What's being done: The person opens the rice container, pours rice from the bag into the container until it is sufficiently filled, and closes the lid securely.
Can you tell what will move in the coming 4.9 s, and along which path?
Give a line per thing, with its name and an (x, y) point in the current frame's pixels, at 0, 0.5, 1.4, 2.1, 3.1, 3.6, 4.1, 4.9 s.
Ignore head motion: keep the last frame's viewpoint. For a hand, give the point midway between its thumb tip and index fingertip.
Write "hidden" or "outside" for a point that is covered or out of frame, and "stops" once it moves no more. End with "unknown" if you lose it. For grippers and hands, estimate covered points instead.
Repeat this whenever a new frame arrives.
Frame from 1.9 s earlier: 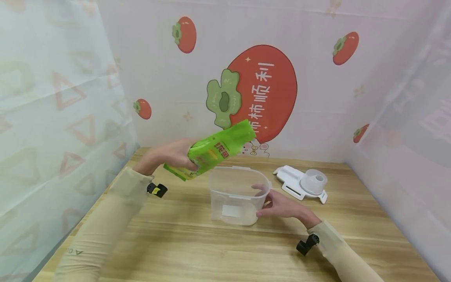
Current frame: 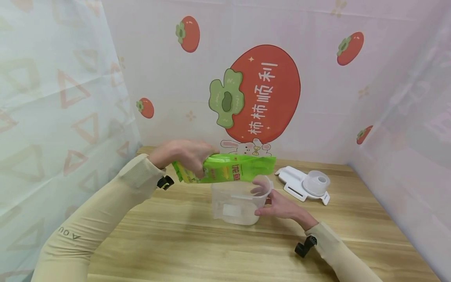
left hand: (209, 172) (209, 169) (209, 168) (212, 168) (210, 168) (212, 169) (209, 168) (208, 161)

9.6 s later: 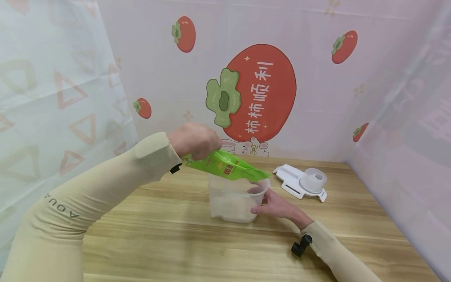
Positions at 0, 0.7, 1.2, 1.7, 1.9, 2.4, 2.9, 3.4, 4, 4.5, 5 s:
left hand: (197, 157) (199, 156) (202, 155) (206, 156) (207, 157) (211, 157) (214, 155) (212, 156) (210, 152) (216, 151) (214, 156)

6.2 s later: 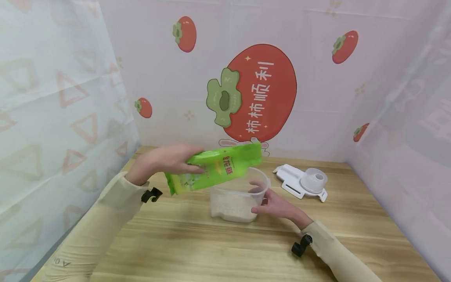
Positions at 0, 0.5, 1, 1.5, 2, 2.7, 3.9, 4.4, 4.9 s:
green rice bag: (214, 168) (202, 158) (188, 162) (182, 174) (176, 178) stops
left hand: (205, 169) (192, 163) (182, 161) (174, 176) (167, 179) (164, 182) (216, 188) (221, 188) (223, 188)
right hand: (251, 197) (251, 197) (250, 198) (251, 198) (250, 198) (252, 197) (269, 187) (286, 173) (297, 171)

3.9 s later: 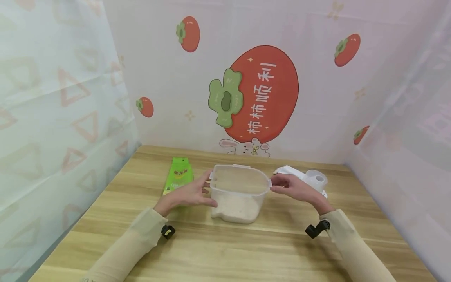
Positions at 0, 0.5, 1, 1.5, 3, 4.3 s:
white container lid with clear cup: (302, 179) (302, 179) (301, 183) (300, 183) (301, 169) (279, 169)
right hand: (270, 187) (287, 174) (298, 172) (305, 176) (316, 159) (302, 155)

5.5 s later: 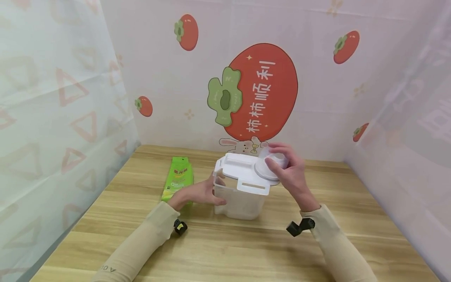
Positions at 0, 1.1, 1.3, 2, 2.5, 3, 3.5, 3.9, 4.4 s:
white container lid with clear cup: (252, 171) (242, 177) stops
left hand: (225, 189) (228, 191) (227, 190) (212, 177) (214, 164) (232, 173) (239, 181) (241, 183) (242, 184)
right hand: (270, 157) (257, 164) (256, 164) (260, 164) (267, 169) (268, 173) (258, 186) stops

